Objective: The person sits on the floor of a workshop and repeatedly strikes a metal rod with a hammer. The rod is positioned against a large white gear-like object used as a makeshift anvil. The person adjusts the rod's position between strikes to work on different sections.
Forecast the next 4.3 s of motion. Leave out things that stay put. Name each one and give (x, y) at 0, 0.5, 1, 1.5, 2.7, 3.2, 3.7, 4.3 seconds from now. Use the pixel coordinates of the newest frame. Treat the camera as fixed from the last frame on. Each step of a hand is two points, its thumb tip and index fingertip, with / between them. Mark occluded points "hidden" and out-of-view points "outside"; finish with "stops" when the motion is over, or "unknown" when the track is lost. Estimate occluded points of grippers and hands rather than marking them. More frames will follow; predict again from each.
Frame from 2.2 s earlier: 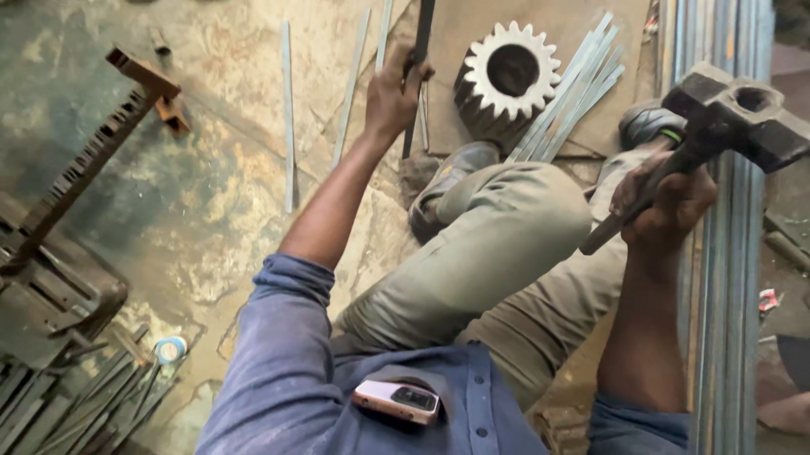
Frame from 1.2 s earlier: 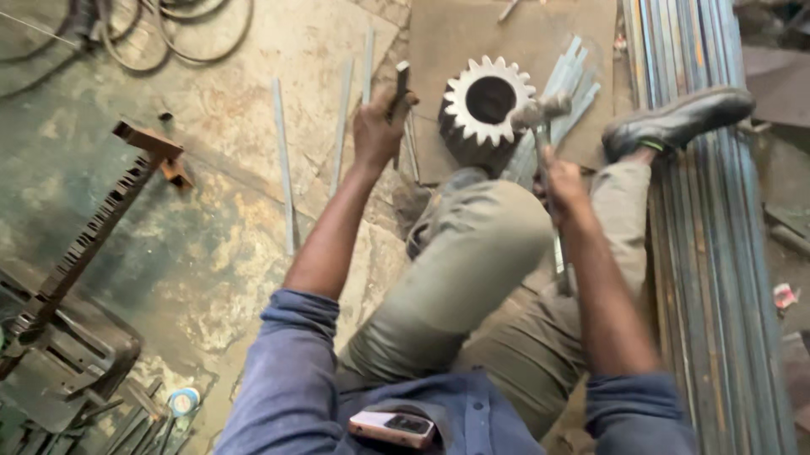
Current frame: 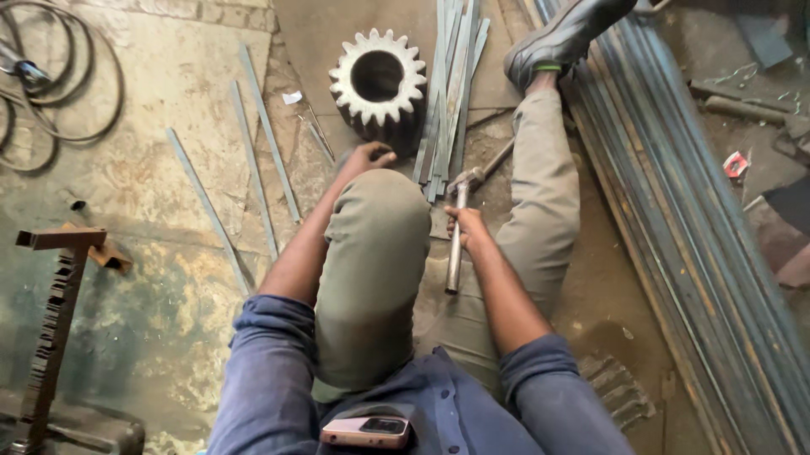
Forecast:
steel hammer with metal handle: (459, 221) (465, 228) (477, 232) (479, 226) (476, 215) (467, 209) (468, 214) (472, 209)
flat grey metal strip: (268, 130) (268, 130) (268, 130) (268, 130) (268, 130) (259, 118) (317, 83) (341, 8)
left hand: (394, 157)/(389, 148) (357, 185)/(355, 181) (369, 187)/(366, 185) (350, 184)/(344, 185) (300, 164)/(284, 162) (311, 195)/(301, 192) (347, 160)/(353, 161) (360, 43)/(385, 40)
right hand: (445, 206)/(450, 212) (449, 209)/(454, 216) (459, 209)/(464, 222) (468, 208)/(465, 221) (483, 219)/(478, 206) (489, 205)/(481, 196) (489, 209)/(480, 204) (494, 207)/(485, 204)

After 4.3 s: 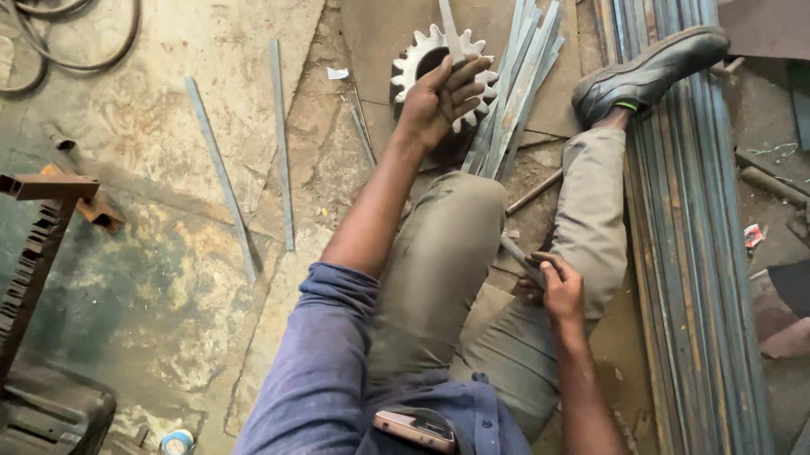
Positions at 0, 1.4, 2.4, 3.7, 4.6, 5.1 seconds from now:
steel hammer with metal handle: (519, 257) (493, 268) (544, 100) (496, 160) (507, 150) (633, 109)
flat grey metal strip: (451, 32) (471, 85) (460, 99) (485, 66) (477, 69) (449, 88)
left hand: (443, 58)/(472, 59) (432, 141)/(432, 159) (412, 166)/(410, 181) (465, 113)/(476, 127) (470, 99)/(477, 115) (396, 160)/(389, 166)
right hand: (544, 262)/(533, 254) (489, 281)/(486, 290) (539, 162)/(530, 173) (507, 199)/(501, 208) (518, 199)/(505, 216) (593, 180)/(570, 166)

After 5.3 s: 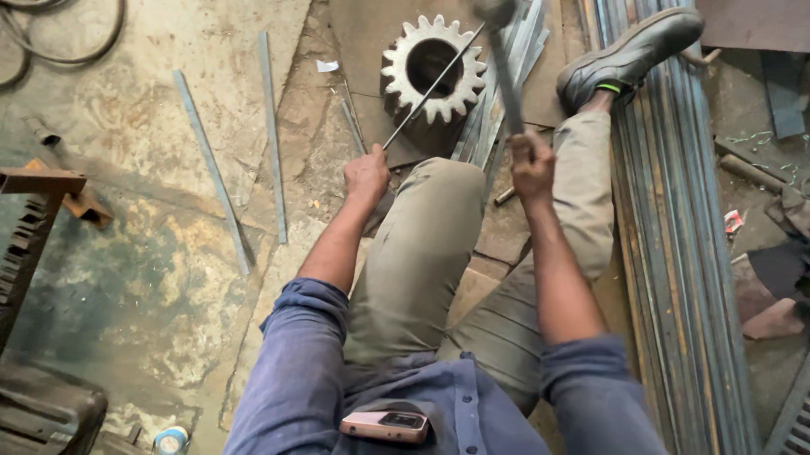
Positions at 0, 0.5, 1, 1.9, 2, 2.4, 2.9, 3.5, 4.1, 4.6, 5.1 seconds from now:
steel hammer with metal handle: (506, 78) (519, 68) (490, 131) (542, 92) (507, 92) (507, 81) (486, 132) (493, 143) (490, 142) (499, 135) (486, 104)
flat grey metal strip: (432, 88) (409, 104) (417, 91) (438, 96) (431, 107) (425, 129) (432, 85) (499, 27) (494, 29) (447, 71) (439, 98)
left hand: (381, 156)/(377, 159) (344, 189)/(340, 188) (367, 164)/(363, 191) (393, 169)/(388, 185) (386, 176)/(381, 192) (376, 199)/(373, 214) (396, 163)/(389, 172) (497, 44)/(511, 55) (485, 31)/(521, 41) (421, 135)/(420, 155) (396, 178)/(392, 195)
right hand: (517, 134)/(508, 143) (524, 118)/(515, 127) (503, 175)/(497, 194) (539, 156)/(528, 161) (512, 151)/(508, 160) (513, 140)/(510, 155) (496, 178)/(499, 192) (499, 178)/(494, 194) (499, 178)/(493, 192) (510, 178)/(496, 203) (503, 148)/(503, 170)

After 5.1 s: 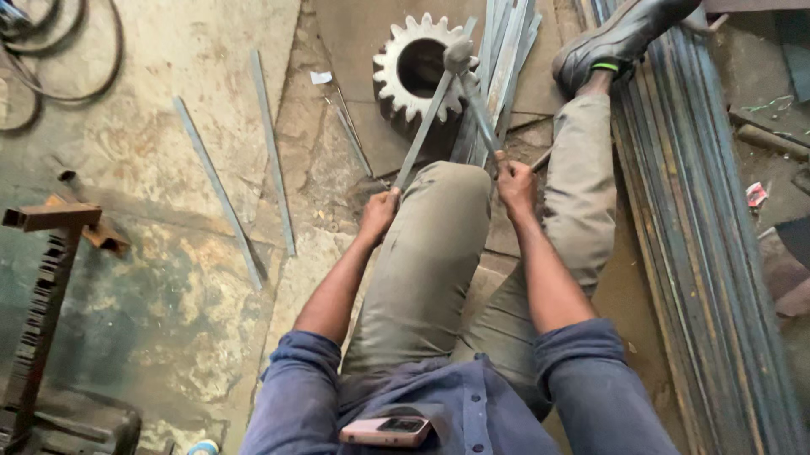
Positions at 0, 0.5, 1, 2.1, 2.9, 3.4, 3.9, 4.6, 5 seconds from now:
steel hammer with metal handle: (478, 110) (500, 72) (485, 123) (484, 143) (482, 142) (592, 61) (505, 91) (492, 150) (491, 146)
flat grey metal strip: (433, 107) (422, 132) (425, 60) (429, 48) (438, 46) (446, 73) (429, 100) (453, 22) (464, 10)
left hand: (396, 189)/(394, 206) (382, 210)/(384, 219) (381, 169)/(382, 189) (423, 102)/(430, 103) (438, 87)/(448, 95) (386, 153)/(380, 158) (376, 180)/(371, 181) (454, 45)/(481, 49) (459, 24)/(487, 41)
right hand: (499, 152)/(502, 174) (508, 123)/(510, 142) (495, 167)/(499, 182) (493, 182)/(495, 203) (506, 177)/(496, 209) (566, 154)/(537, 165) (495, 167)/(505, 177) (499, 197)/(504, 196) (493, 196)/(495, 199)

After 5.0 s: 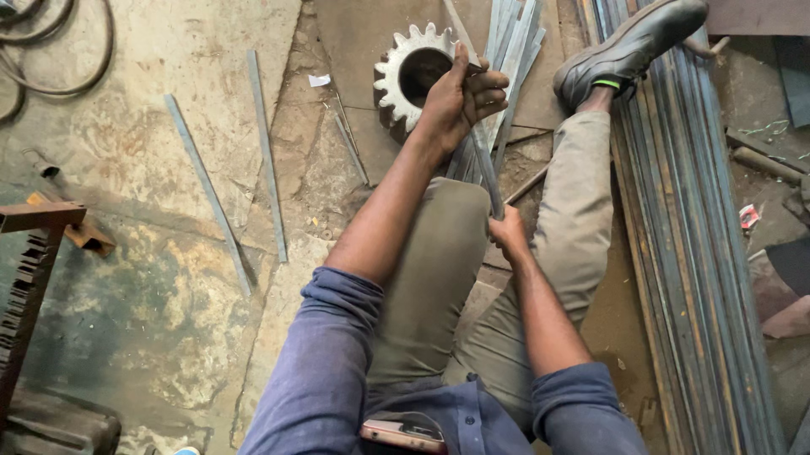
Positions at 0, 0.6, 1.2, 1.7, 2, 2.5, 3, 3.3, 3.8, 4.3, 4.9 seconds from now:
steel hammer with metal handle: (485, 164) (553, 123) (507, 95) (487, 131) (478, 162) (485, 170) (487, 174) (504, 140) (562, 137) (494, 147) (483, 164)
flat grey metal strip: (462, 34) (439, 84) (417, 153) (416, 158) (434, 91) (490, 51) (483, 58) (440, 91) (448, 91) (442, 85) (484, 30)
left hand: (457, 48)/(485, 66) (398, 172)/(397, 175) (367, 239)/(367, 250) (364, 242)/(367, 251) (401, 176)/(405, 172) (484, 76)/(507, 86) (474, 74)/(498, 87) (423, 151)/(427, 163) (430, 145)/(437, 159) (430, 142)/(437, 159) (468, 36)/(501, 58)
right hand: (486, 216)/(487, 218) (531, 193)/(523, 201) (512, 152)/(502, 179) (497, 176)/(494, 204) (491, 201)/(487, 227) (495, 202)/(487, 228) (497, 200)/(487, 225) (507, 197)/(496, 221) (536, 194)/(520, 201) (499, 195)/(498, 216) (489, 212)/(487, 220)

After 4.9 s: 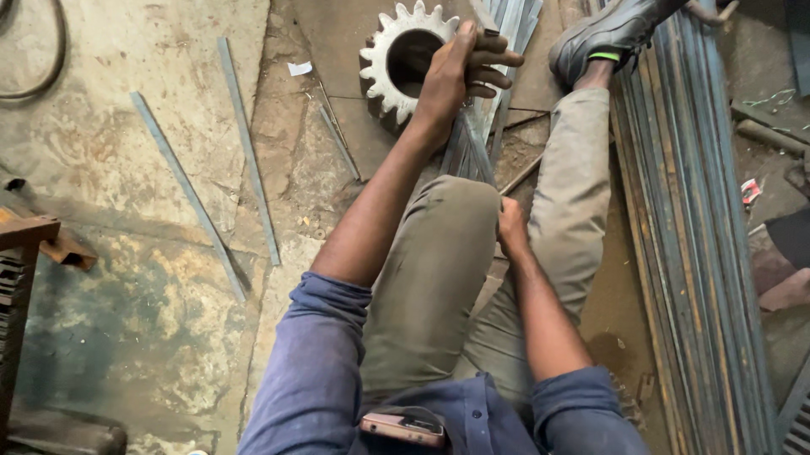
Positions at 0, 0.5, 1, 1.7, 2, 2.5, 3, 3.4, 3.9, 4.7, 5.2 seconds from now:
steel hammer with metal handle: (480, 152) (509, 124) (475, 109) (484, 118) (482, 132) (487, 146) (495, 136) (519, 117) (480, 128) (484, 139) (488, 124)
flat grey metal strip: (481, 15) (445, 69) (444, 78) (423, 111) (434, 81) (490, 29) (467, 39) (441, 71) (440, 72) (487, 12) (438, 62)
left hand: (464, 24)/(500, 46) (443, 114)/(446, 123) (407, 157)/(405, 152) (370, 220)/(369, 218) (412, 166)/(408, 146) (487, 48)/(500, 58) (466, 66)/(479, 77) (427, 137)/(429, 153) (427, 131)/(434, 146) (479, 21)/(496, 30) (419, 130)/(426, 145)
right hand: (487, 202)/(485, 210) (512, 187)/(503, 206) (498, 159)/(498, 179) (500, 169)/(501, 191) (499, 179)/(495, 209) (498, 179)/(492, 208) (510, 179)/(491, 200) (518, 179)/(508, 192) (499, 175)/(494, 202) (502, 171)/(484, 199) (501, 179)/(488, 201)

